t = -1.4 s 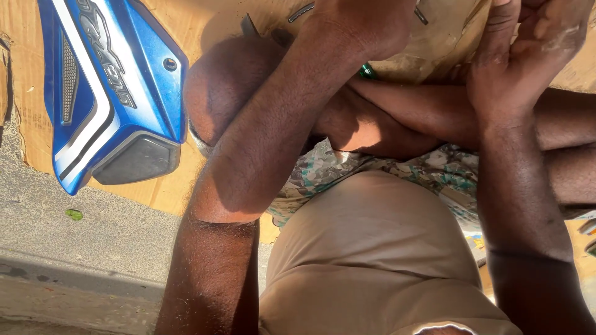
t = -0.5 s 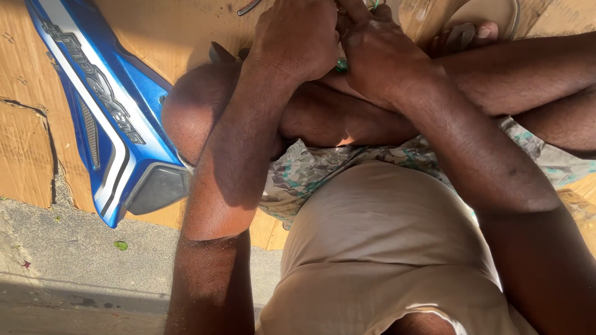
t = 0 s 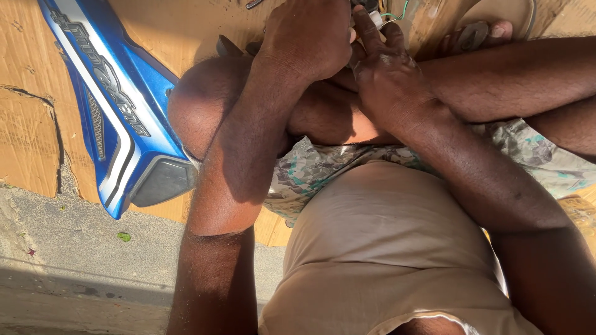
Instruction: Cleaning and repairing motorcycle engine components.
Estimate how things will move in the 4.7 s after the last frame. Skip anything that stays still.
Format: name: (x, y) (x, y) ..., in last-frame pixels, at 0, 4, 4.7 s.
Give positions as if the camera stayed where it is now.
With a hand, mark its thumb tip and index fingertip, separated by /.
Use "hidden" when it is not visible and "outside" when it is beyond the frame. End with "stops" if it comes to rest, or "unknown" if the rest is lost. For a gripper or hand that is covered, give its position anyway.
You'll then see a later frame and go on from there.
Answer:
clear ribbed plastic container of spare parts: hidden outside (378, 48)
grey metal valve assembly with levers and yellow plastic piece: hidden outside (365, 68)
left hand: (346, 38)/(335, 11) (297, 22)/(323, 19) (359, 49)/(328, 33)
right hand: (365, 72)/(354, 48) outside (428, 75)/(402, 69)

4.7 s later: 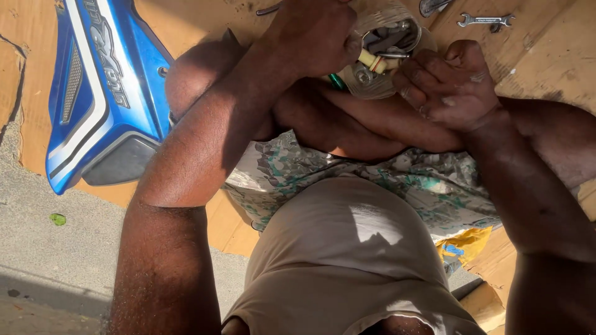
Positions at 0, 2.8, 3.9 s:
clear ribbed plastic container of spare parts: (384, 51) hidden (362, 51)
grey metal valve assembly with levers and yellow plastic piece: (370, 67) (432, 66) (515, 52)
right hand: (420, 83)/(399, 74) (438, 53)/(438, 55) (504, 39)/(496, 50)

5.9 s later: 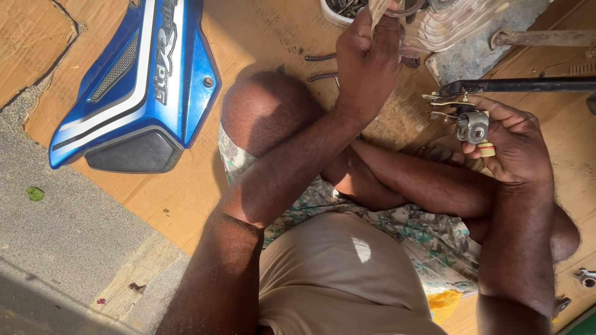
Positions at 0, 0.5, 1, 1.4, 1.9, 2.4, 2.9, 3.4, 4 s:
clear ribbed plastic container of spare parts: (438, 20) (441, 24) (440, 26) (386, 16) (449, 14) (457, 8) (456, 8) (460, 9) outside
grey metal valve assembly with levers and yellow plastic piece: (472, 127) (466, 130) (465, 127) (464, 127) (456, 126) (454, 125) (449, 125) (419, 131) (409, 130)
left hand: (390, 12)/(400, 30) (386, 19)/(399, 21) (383, 14)/(401, 23) (377, 23)/(387, 20) (398, 31)/(409, 45) (403, 31)/(415, 21) (401, 29)/(411, 25) (406, 24)/(417, 40) (413, 21)/(425, 38)
right hand: (480, 123)/(469, 105) (475, 125)/(464, 104) (474, 122)/(461, 102) (473, 122)/(460, 102) (466, 119)/(453, 103) (462, 119)/(451, 105) (458, 119)/(446, 104) (425, 124)/(413, 112) (417, 130)/(405, 113)

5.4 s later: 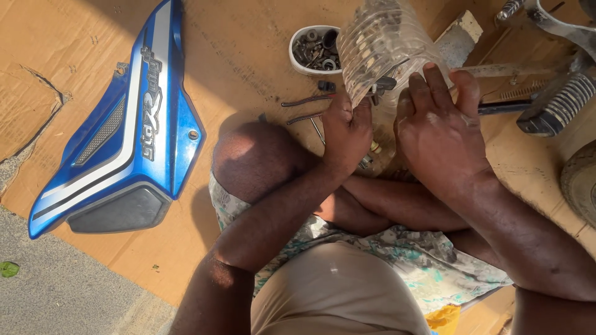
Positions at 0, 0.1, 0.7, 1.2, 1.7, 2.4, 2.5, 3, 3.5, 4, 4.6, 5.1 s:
clear ribbed plastic container of spare parts: (386, 51) (393, 50) (384, 85) (371, 112) (374, 116) (372, 122) (378, 120) (411, 118) (417, 124) (405, 117) (388, 117) (413, 139)
white ceramic spark plug: hidden hidden hidden hidden hidden (381, 125) (392, 125) (414, 124) (441, 124) (431, 141) (425, 142) (416, 132)
spark plug with round metal end: hidden hidden hidden hidden hidden hidden hidden (417, 139) (400, 135) (398, 136) (394, 148) hidden
left hand: (365, 95)/(370, 91) (368, 96)/(372, 91) (370, 111)/(365, 114) (362, 130)/(354, 132) (366, 130)/(358, 135) (364, 123)/(355, 122) (367, 124)/(355, 116) (418, 147)/(401, 143) (410, 119)/(413, 117) (392, 135)/(419, 115) (385, 147)/(415, 118) (395, 135)/(415, 127)
right hand: (417, 114)/(417, 93) (419, 118)/(425, 94) (406, 132)/(401, 129) (372, 154)/(372, 153) (361, 137)/(371, 132) (389, 134)/(392, 134) (407, 131)/(414, 132) (432, 132)/(438, 131) (441, 135)/(448, 126) (436, 149)/(442, 140) (428, 150)/(437, 138) (432, 140)/(430, 142)

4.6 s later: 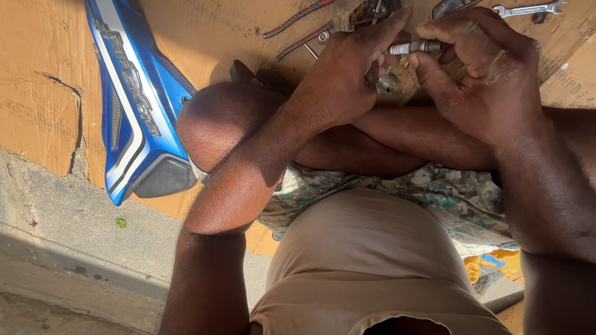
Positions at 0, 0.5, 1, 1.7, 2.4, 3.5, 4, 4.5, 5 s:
clear ribbed plastic container of spare parts: (365, 19) (393, 49) (396, 46) (383, 44) (376, 49) (370, 45) (372, 49) (386, 54) (370, 56)
white ceramic spark plug: (413, 47) (406, 31) hidden hidden hidden hidden hidden hidden hidden
left hand: (375, 64)/(405, 5) (370, 48)/(392, 28) (381, 37)/(398, 29) (363, 23)/(374, 27) (351, 25)/(340, 24) (365, 27)/(346, 36) (365, 31)/(346, 38) (365, 29)/(349, 35) (368, 33)/(346, 20)
right hand: (422, 59)/(429, 37) (434, 37)/(435, 39) (433, 48)/(427, 49) (468, 44)/(455, 54) (408, 59)/(432, 57) (405, 55)/(392, 41) (411, 53)/(411, 47) (434, 51)/(457, 40) (377, 60)/(378, 57)

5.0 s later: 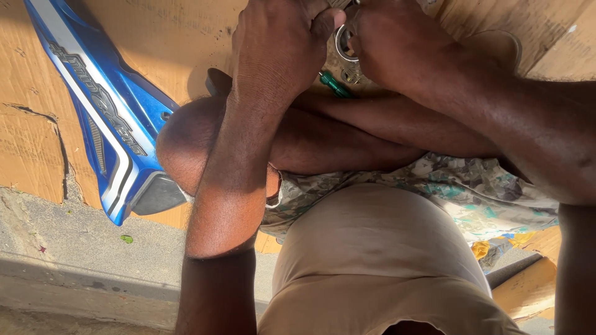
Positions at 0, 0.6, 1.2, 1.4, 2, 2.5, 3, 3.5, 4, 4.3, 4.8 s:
clear ribbed plastic container of spare parts: (348, 37) (342, 38) (335, 38) (333, 38) (338, 29) (373, 14) stops
small brownish threaded metal fitting: hidden hidden hidden hidden hidden (373, 47) (382, 39) (388, 37) (389, 30) (392, 34) (396, 28)
left hand: (340, 13)/(313, 1) (319, 5)/(311, 11) outside/(300, 5) (326, 8)/(299, 14) (329, 6)/(301, 11) (347, 62)/(362, 3) (371, 57)/(378, 26) (385, 57)/(382, 26) (384, 49)/(375, 15) (381, 48)/(382, 31) (382, 47)/(380, 33)
right hand: (357, 41)/(357, 36) (346, 17)/(349, 14) (346, 4)/(354, 8) (337, 13)/(352, 9) (343, 27)/(347, 19) (393, 48)/(377, 7) (411, 31)/(389, 17) (395, 37)/(383, 25) (406, 30)/(410, 23) (406, 37)/(407, 30) (419, 34)/(412, 16)

